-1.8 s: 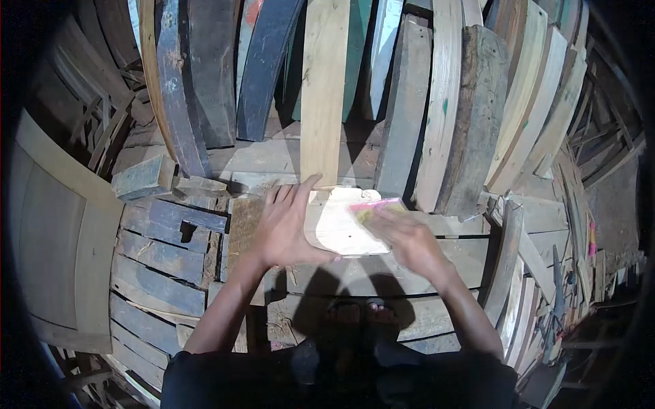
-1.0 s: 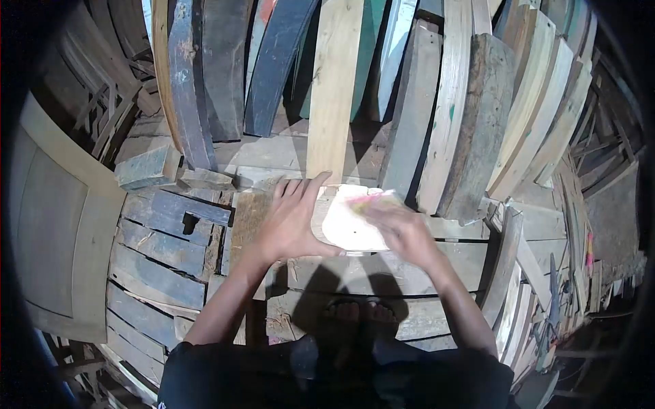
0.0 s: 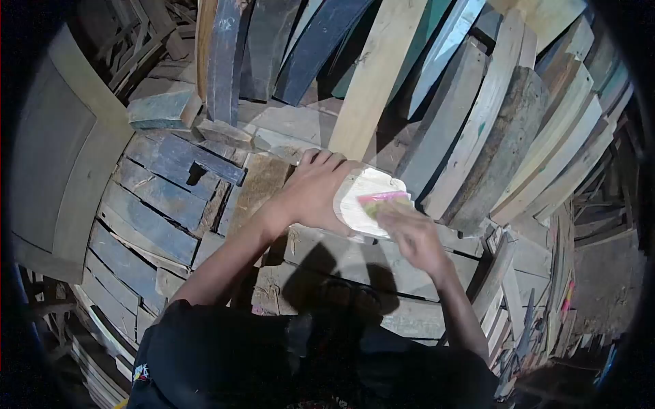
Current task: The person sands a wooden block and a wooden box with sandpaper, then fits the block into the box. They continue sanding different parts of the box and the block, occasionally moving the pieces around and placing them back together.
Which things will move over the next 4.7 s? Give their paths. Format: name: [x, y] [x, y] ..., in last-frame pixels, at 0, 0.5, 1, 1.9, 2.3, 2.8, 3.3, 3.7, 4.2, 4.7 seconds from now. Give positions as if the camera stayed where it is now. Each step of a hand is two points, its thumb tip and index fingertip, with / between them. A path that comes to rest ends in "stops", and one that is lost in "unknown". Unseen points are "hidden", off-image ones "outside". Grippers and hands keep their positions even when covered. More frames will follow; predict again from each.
sandpaper sheet with yellow and pink backing: [385, 204] [401, 191] [388, 199] [402, 188] [365, 216] [391, 202] [408, 189] [381, 209] [396, 190] [402, 183]
flat pale wooden block: [347, 199] [351, 198] [351, 200] [356, 205] [353, 207] [356, 205] [356, 205] [356, 206] [357, 206] [356, 211]
left hand: [344, 228]/[357, 158] [345, 228]/[358, 165] [345, 230]/[358, 166] [341, 229]/[359, 166] [340, 230]/[358, 167] [339, 228]/[359, 164] [339, 233]/[359, 168] [342, 234]/[359, 168] [341, 232]/[361, 167] [340, 240]/[359, 173]
right hand: [395, 226]/[380, 211] [404, 215]/[394, 198] [394, 227]/[380, 212] [401, 217]/[391, 198] [375, 241]/[358, 230] [393, 228]/[383, 212] [407, 216]/[398, 202] [388, 230]/[377, 219] [394, 216]/[382, 201] [404, 206]/[400, 189]

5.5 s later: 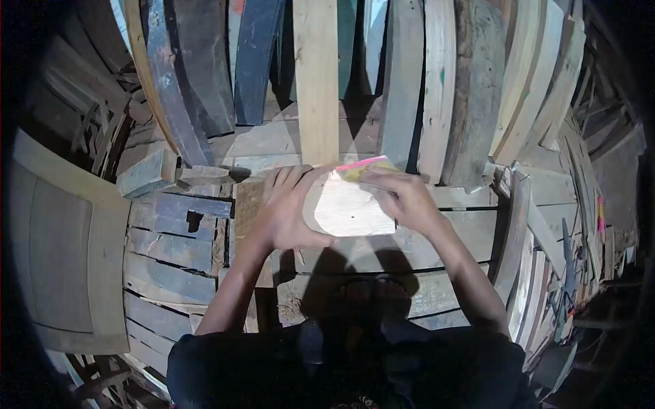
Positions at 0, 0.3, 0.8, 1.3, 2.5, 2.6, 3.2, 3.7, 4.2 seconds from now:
sandpaper sheet with yellow and pink backing: [366, 170] [369, 166] [345, 198] [336, 209] [367, 171] [346, 206] [465, 145] [457, 191] [451, 197]
right hand: [379, 199]/[362, 181] [380, 192]/[364, 176] [362, 220]/[345, 213] [354, 230]/[331, 226] [377, 198]/[363, 182] [366, 228]/[348, 218] [463, 142]/[460, 138] [458, 178]/[462, 172] [451, 188]/[451, 188]

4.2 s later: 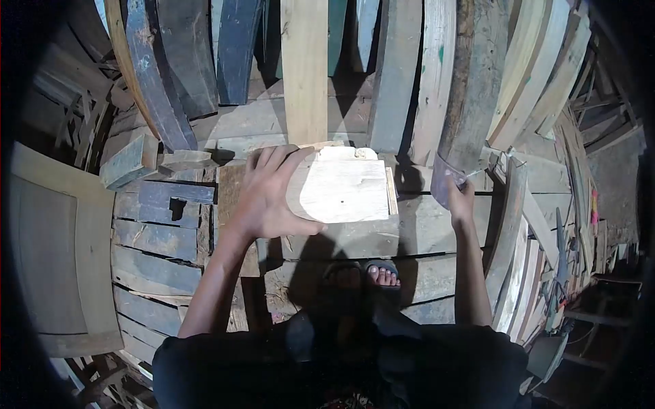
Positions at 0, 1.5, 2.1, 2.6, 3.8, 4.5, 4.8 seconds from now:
sandpaper sheet with yellow and pink backing: [446, 181] [368, 152] [349, 139] [348, 138] [357, 120] [368, 130] [386, 101]
left hand: [313, 225]/[307, 150] [313, 227]/[306, 149] [310, 225]/[301, 141] [317, 225]/[283, 125] [316, 225]/[288, 126] [317, 223]/[271, 122] [317, 222]/[274, 123]
right hand: [447, 171]/[447, 171] [370, 142]/[365, 137] [345, 126]/[339, 120] [342, 132]/[337, 125] [357, 108]/[354, 103] [370, 115]/[366, 112] [391, 91]/[385, 87]

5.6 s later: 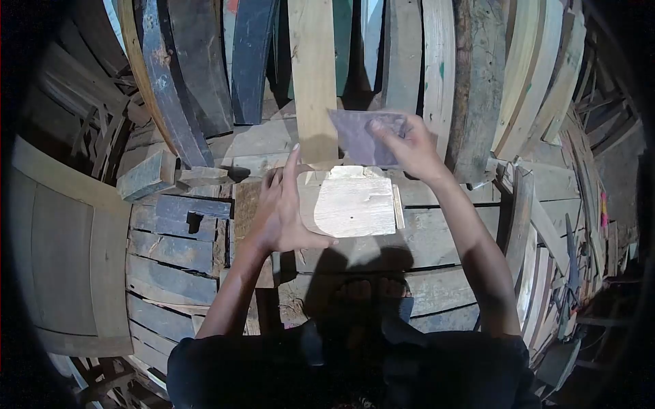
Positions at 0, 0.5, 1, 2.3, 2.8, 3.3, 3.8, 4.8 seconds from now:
sandpaper sheet with yellow and pink backing: [367, 137] [374, 131] [379, 141] [376, 169] [366, 170] [340, 198] [337, 201] [370, 164]
flat pale wooden block: [330, 208] [330, 208] [330, 207] [329, 194] [329, 197] stops
left hand: [330, 238]/[291, 146] [330, 237]/[292, 146] [331, 236]/[293, 144] [327, 226]/[300, 134] [329, 226]/[303, 135] [326, 231]/[304, 140] stops
right hand: [369, 125]/[365, 122] [371, 121]/[368, 117] [381, 128]/[383, 123] [386, 188]/[374, 178] [377, 192]/[365, 184] [358, 210]/[345, 198] [348, 220]/[339, 213] [378, 185]/[371, 175]

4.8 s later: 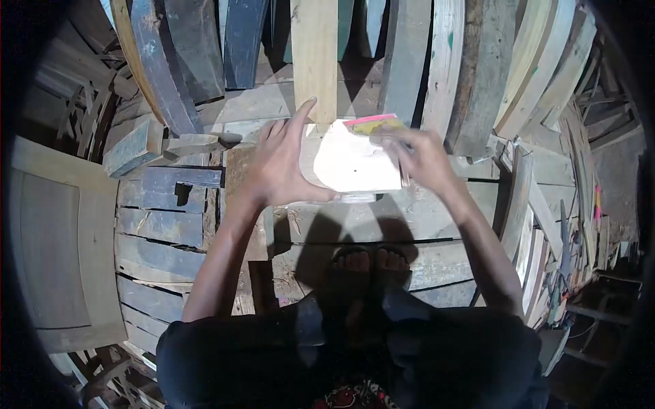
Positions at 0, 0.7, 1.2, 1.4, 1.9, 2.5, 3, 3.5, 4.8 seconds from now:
sandpaper sheet with yellow and pink backing: [376, 127] [347, 167] [341, 165] [369, 125] [362, 128] [347, 143] [448, 108] [374, 139] [348, 146]
right hand: [384, 149]/[376, 139] [363, 188]/[348, 179] [360, 187]/[342, 182] [378, 147]/[367, 136] [380, 158]/[366, 143] [354, 172]/[340, 161] [447, 101]/[444, 99] [390, 171]/[378, 146] [359, 169]/[342, 156]

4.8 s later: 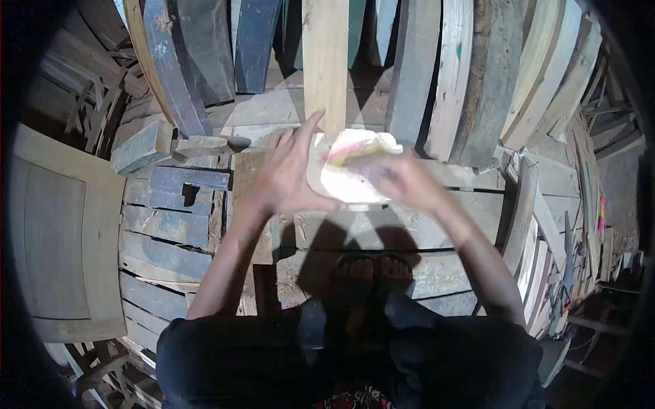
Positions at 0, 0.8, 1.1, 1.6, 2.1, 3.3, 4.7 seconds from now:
sandpaper sheet with yellow and pink backing: [356, 154] [362, 156] [353, 181] [342, 189] [374, 175] [381, 143] [372, 136]
right hand: [366, 177]/[350, 164] [378, 157]/[374, 148] [373, 197]/[373, 182] [356, 224]/[329, 209] [381, 204]/[360, 191] [389, 172]/[372, 151] [369, 206]/[348, 195]

